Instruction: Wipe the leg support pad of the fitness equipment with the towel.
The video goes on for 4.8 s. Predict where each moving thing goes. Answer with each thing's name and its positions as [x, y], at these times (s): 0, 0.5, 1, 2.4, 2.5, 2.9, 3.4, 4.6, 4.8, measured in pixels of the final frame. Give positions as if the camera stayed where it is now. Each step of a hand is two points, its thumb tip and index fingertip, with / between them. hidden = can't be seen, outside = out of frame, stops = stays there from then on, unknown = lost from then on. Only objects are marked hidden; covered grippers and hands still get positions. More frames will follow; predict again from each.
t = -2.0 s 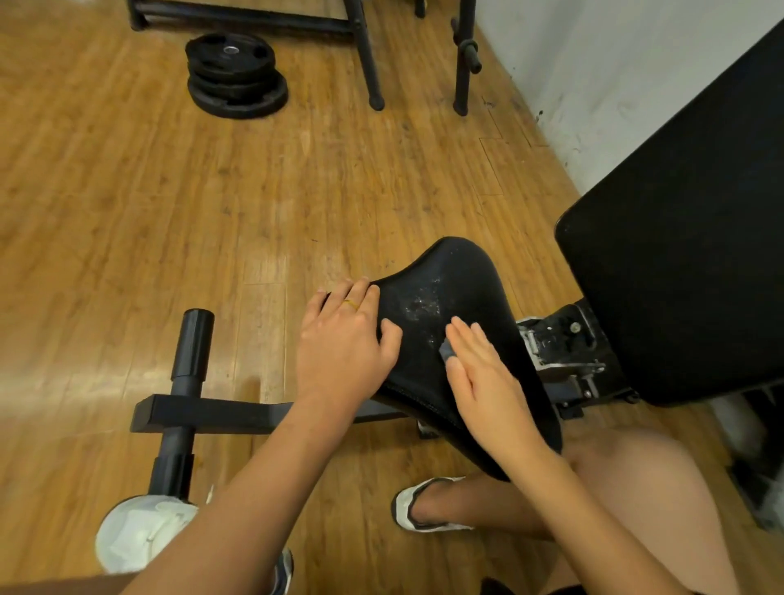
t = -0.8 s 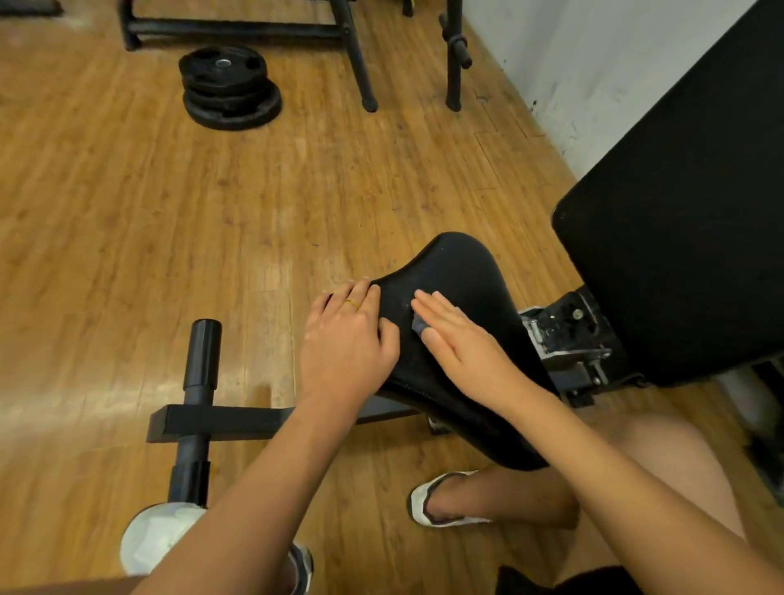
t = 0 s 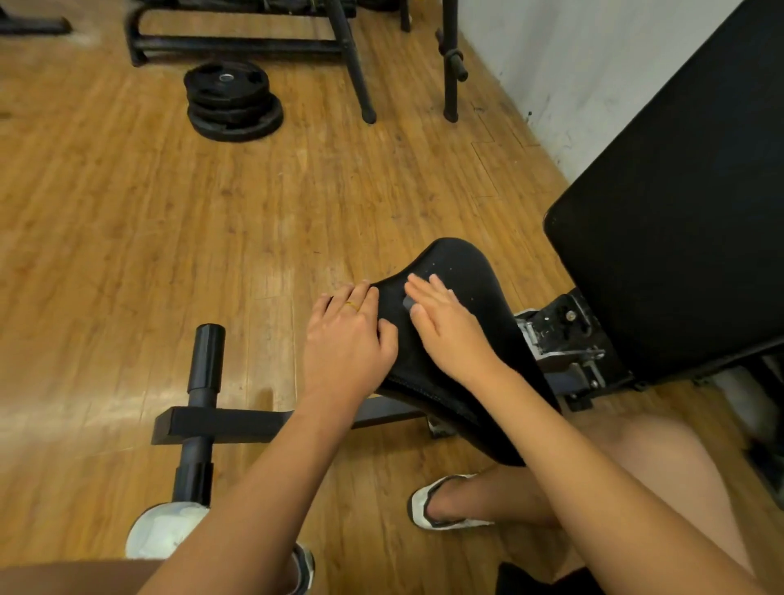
purple and gray towel: [409, 303] [379, 290] [434, 249] [469, 302] [478, 287] [486, 248] [495, 267] [525, 325] [557, 391]
left hand: [377, 317]/[367, 293] [375, 318]/[369, 293] [376, 320]/[368, 293] [425, 324]/[409, 280] [427, 326]/[409, 284] [415, 333]/[402, 303] [413, 332]/[399, 304] [413, 332]/[402, 302] [415, 327]/[405, 297]
right hand: [417, 303]/[408, 280] [389, 288]/[378, 269] [441, 251]/[436, 240] [466, 308]/[469, 281] [478, 294]/[478, 273] [486, 249]/[480, 246] [497, 268]/[488, 258] [526, 329]/[512, 316] [553, 387]/[538, 369]

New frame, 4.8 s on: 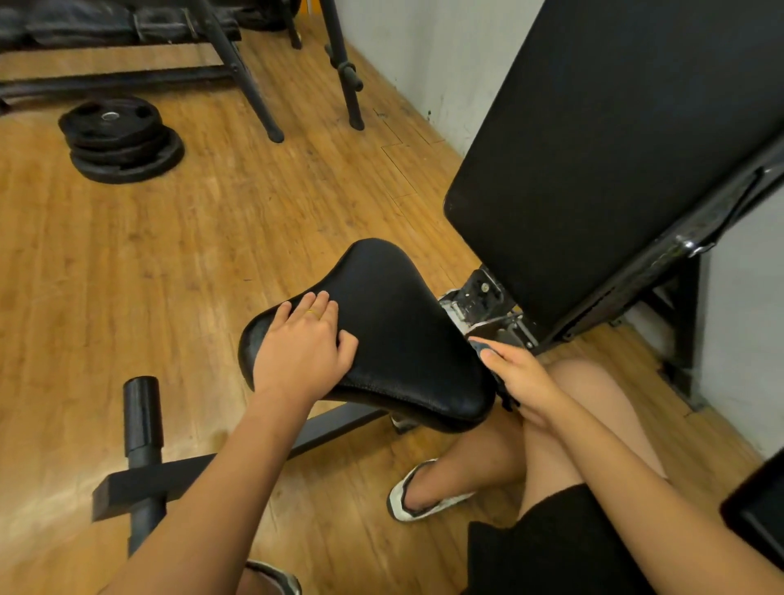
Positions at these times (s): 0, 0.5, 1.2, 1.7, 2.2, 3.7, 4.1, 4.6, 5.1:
purple and gray towel: [485, 356] [498, 396] [447, 404] [370, 385] [386, 386] [346, 387] [322, 380] [270, 393] [248, 382]
left hand: [341, 328]/[329, 302] [340, 332]/[328, 308] [340, 342]/[329, 311] [327, 356]/[319, 322] [327, 357]/[320, 322] [341, 396]/[303, 376] [337, 377]/[282, 378] [281, 383]/[230, 386] [231, 370]/[252, 372]
right hand: [480, 353]/[466, 341] [494, 383]/[484, 370] [451, 440]/[424, 414] [400, 408]/[357, 396] [420, 415]/[374, 401] [399, 392]/[384, 337] stops

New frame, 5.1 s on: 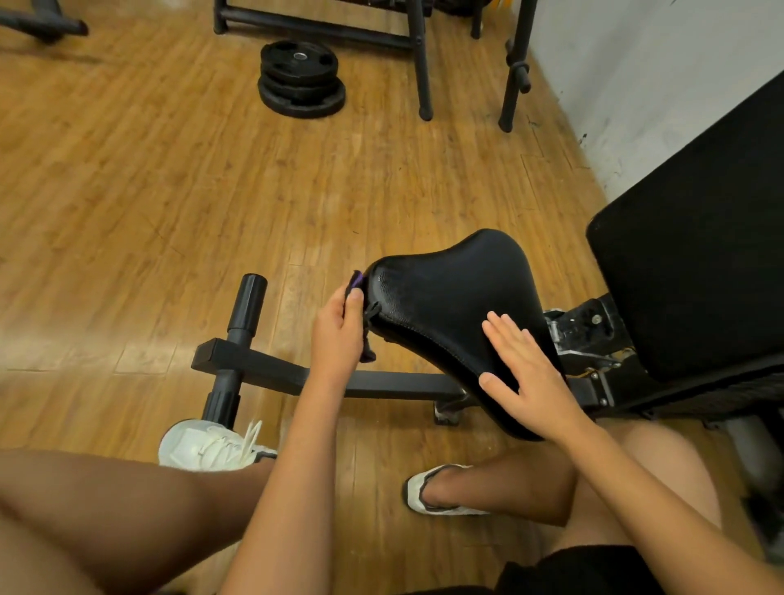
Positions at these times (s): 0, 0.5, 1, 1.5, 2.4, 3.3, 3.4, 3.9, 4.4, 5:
purple and gray towel: [364, 307] [372, 260] [411, 254] [405, 249] [418, 252] [515, 237] [516, 236] [469, 235] [413, 256] [396, 264]
left hand: [356, 290]/[369, 300] [384, 245]/[386, 264] [430, 246]/[410, 265] [409, 250]/[414, 266] [427, 250]/[431, 267] [527, 235]/[518, 252] [526, 235]/[517, 249] [477, 233]/[479, 239] [419, 254]/[422, 265] [407, 264]/[400, 247]
right hand: [484, 371]/[487, 321] [484, 336]/[480, 292] [476, 325]/[473, 284] stops

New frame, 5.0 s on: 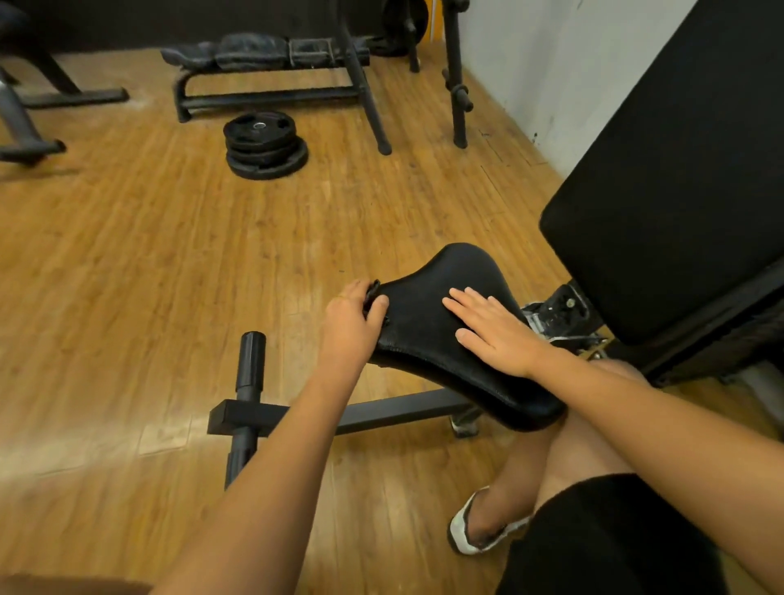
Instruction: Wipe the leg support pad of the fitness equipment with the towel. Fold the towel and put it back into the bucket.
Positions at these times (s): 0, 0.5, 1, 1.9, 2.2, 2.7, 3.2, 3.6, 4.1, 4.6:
purple and gray towel: [371, 294] [353, 294] [197, 382] outside outside hidden hidden hidden hidden hidden
left hand: [380, 293]/[373, 279] [349, 289]/[361, 280] [190, 373]/[207, 365] outside unknown
right hand: [457, 329]/[447, 298] [451, 321]/[443, 296] [285, 294]/[289, 307] outside outside unknown

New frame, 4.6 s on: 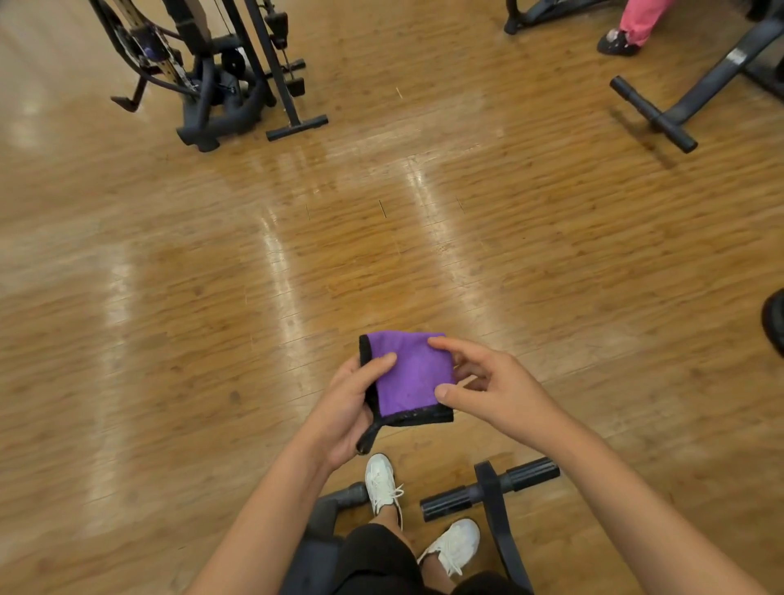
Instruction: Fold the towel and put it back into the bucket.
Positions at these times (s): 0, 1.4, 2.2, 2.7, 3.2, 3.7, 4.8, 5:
purple and gray towel: [408, 377] [268, 317] [151, 299] [41, 339] outside outside outside outside
left hand: [400, 360]/[409, 348] [267, 312]/[268, 292] [148, 298]/[144, 288] [35, 337]/[26, 335] outside outside outside outside
right hand: [435, 388]/[426, 339] [340, 290]/[336, 289] [230, 217]/[228, 224] [106, 244]/[109, 252] outside outside outside outside

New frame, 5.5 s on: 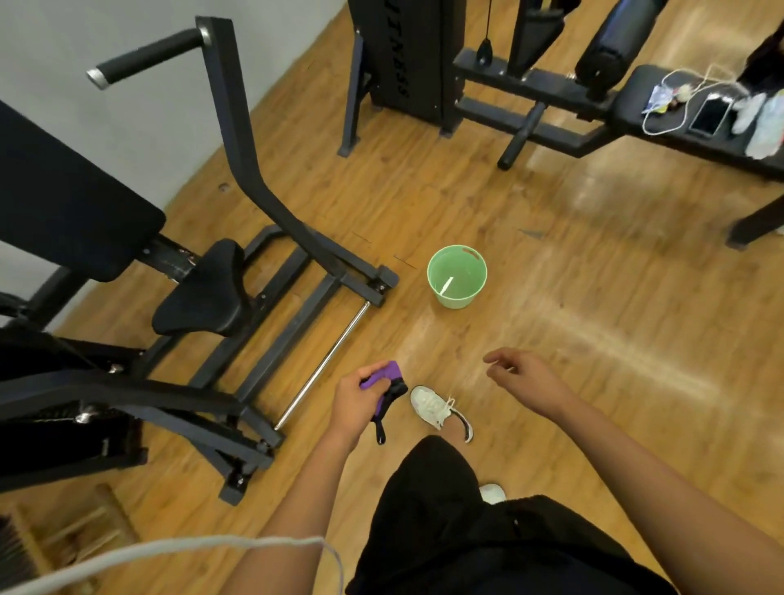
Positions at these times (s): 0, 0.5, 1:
purple and gray towel: [387, 385] [435, 277] [468, 222]
left hand: [387, 379]/[389, 358] [435, 281]/[433, 270] [459, 222]/[455, 213]
right hand: [492, 368]/[483, 362] [458, 268]/[449, 253] [479, 223]/[474, 207]

